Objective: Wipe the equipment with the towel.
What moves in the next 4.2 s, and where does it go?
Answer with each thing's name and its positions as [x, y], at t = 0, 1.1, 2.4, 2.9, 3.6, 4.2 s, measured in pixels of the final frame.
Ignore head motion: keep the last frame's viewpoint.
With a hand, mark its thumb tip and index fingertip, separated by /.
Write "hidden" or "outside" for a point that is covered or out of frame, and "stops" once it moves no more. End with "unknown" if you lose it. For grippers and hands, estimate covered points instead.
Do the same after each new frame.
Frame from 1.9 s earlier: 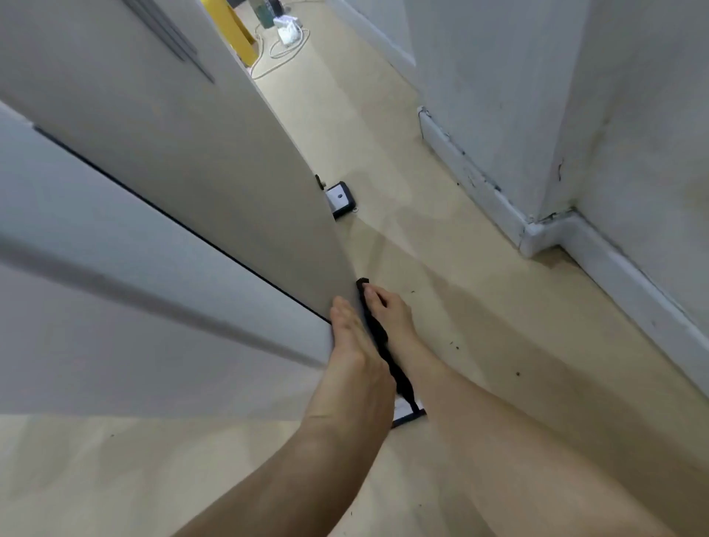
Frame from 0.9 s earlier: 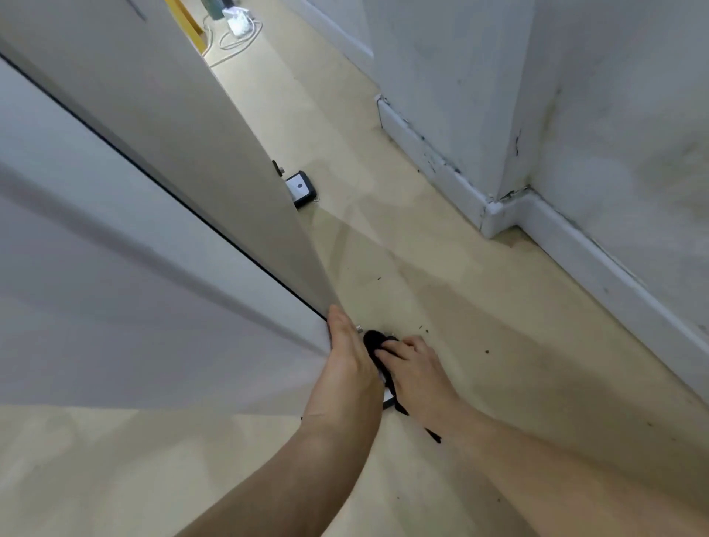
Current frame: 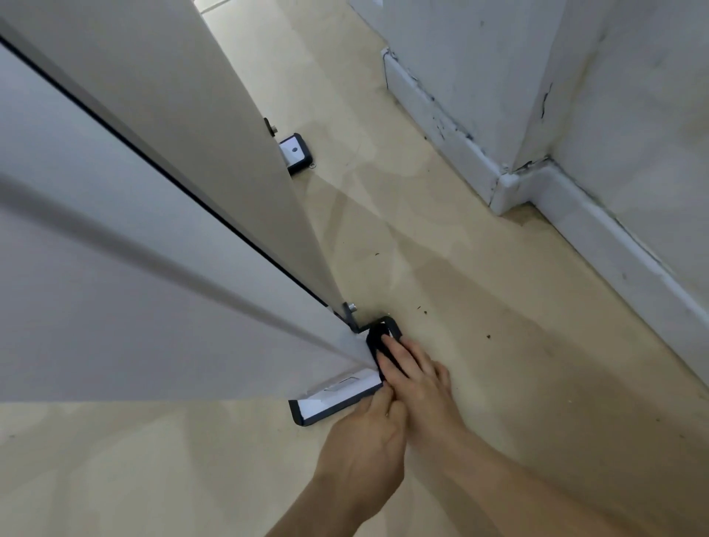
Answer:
black towel: [385, 349] [407, 392] [396, 403] [348, 449] [399, 362] [404, 373]
left hand: [389, 437]/[401, 412] [397, 425]/[399, 374] [354, 465]/[354, 398] [329, 463]/[322, 407] [389, 448]/[399, 377] [382, 455]/[392, 384]
right hand: [380, 381]/[370, 345] [400, 394]/[399, 409] [409, 444]/[391, 391] [353, 438]/[330, 413] [397, 354]/[366, 330] [378, 342]/[346, 318]

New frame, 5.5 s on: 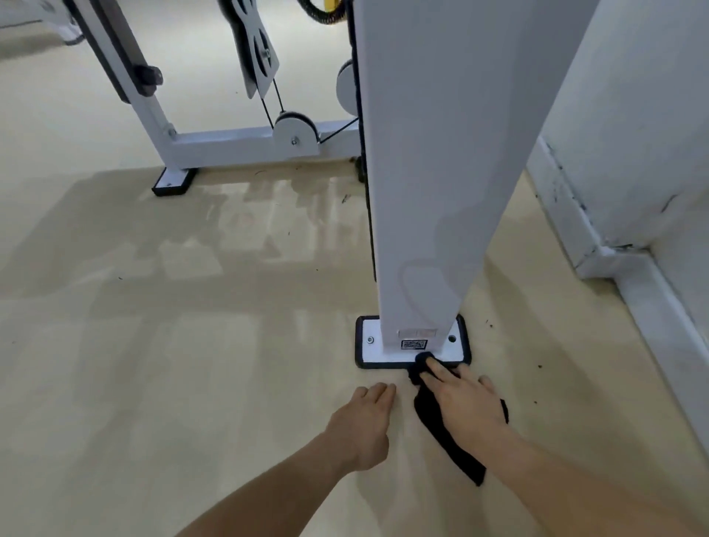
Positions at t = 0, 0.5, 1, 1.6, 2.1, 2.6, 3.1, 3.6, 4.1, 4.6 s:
black towel: [441, 419] [411, 324] hidden hidden hidden hidden hidden hidden hidden hidden
left hand: [370, 430]/[386, 378] [414, 374]/[429, 352] outside unknown
right hand: [443, 399]/[417, 363] [415, 322]/[407, 307] unknown

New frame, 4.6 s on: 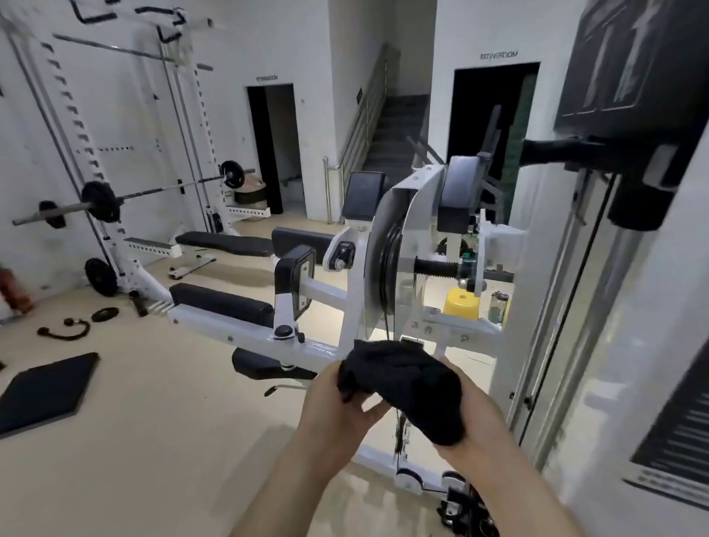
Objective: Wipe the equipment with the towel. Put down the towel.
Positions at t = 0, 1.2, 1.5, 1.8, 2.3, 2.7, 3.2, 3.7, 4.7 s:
black towel: [404, 384] [9, 320] [27, 289] [51, 260] [131, 241] [209, 226] [291, 216] [354, 218] [471, 265]
left hand: [371, 372]/[383, 360] [37, 282]/[49, 281] outside/[1, 264] [14, 255]/[19, 262] [115, 226]/[124, 233] [207, 214]/[209, 213] [289, 208]/[290, 208] [362, 205]/[360, 207] [461, 258]/[468, 259]
right hand: [436, 360]/[409, 360] [35, 302]/[20, 285] [39, 276]/[39, 279] [82, 245]/[79, 249] [162, 217]/[164, 229] [238, 215]/[231, 215] [309, 211]/[306, 213] [372, 220]/[368, 220] [462, 273]/[467, 270]

